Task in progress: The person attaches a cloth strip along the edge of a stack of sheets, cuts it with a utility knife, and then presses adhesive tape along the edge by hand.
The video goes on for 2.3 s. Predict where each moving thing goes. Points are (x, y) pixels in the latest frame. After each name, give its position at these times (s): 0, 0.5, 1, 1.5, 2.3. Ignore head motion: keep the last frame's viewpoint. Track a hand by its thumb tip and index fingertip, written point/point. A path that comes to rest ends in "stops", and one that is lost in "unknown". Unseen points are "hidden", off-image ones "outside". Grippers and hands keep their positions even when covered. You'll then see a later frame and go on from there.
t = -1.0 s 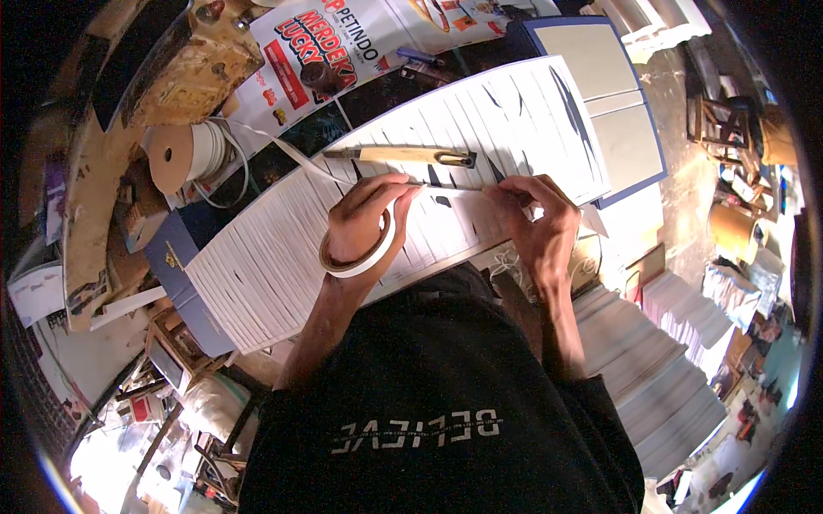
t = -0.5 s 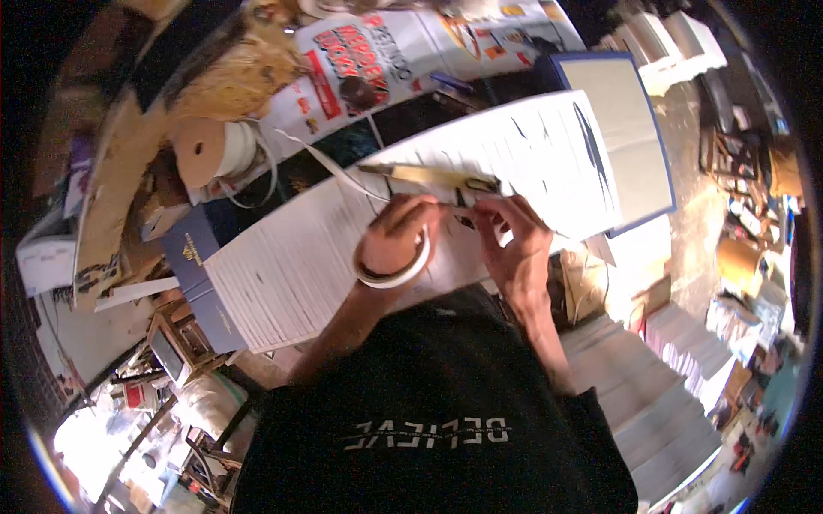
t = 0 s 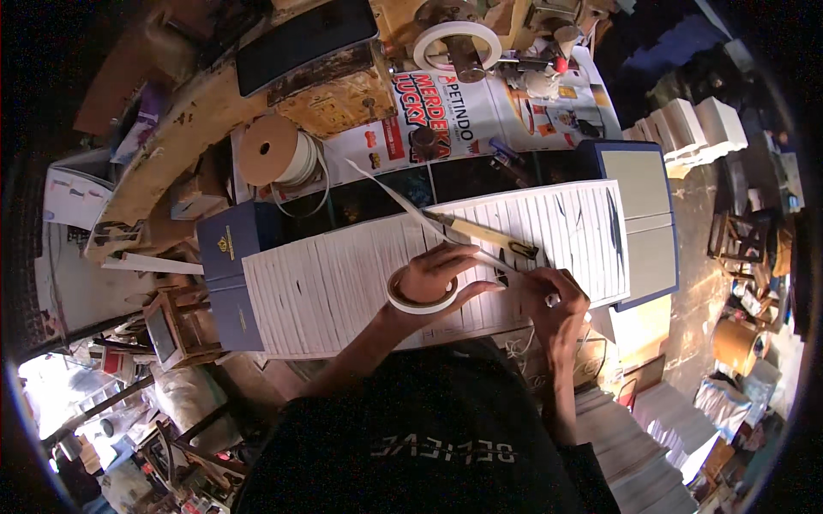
white cloth strip: (444, 238) (446, 224) stops
left hand: (488, 284)/(477, 257) (476, 258)/(472, 248) (483, 270)/(481, 259) (488, 252)/(483, 249) (492, 256)/(486, 252)
right hand: (533, 280)/(535, 271) (541, 283)/(544, 276) stops

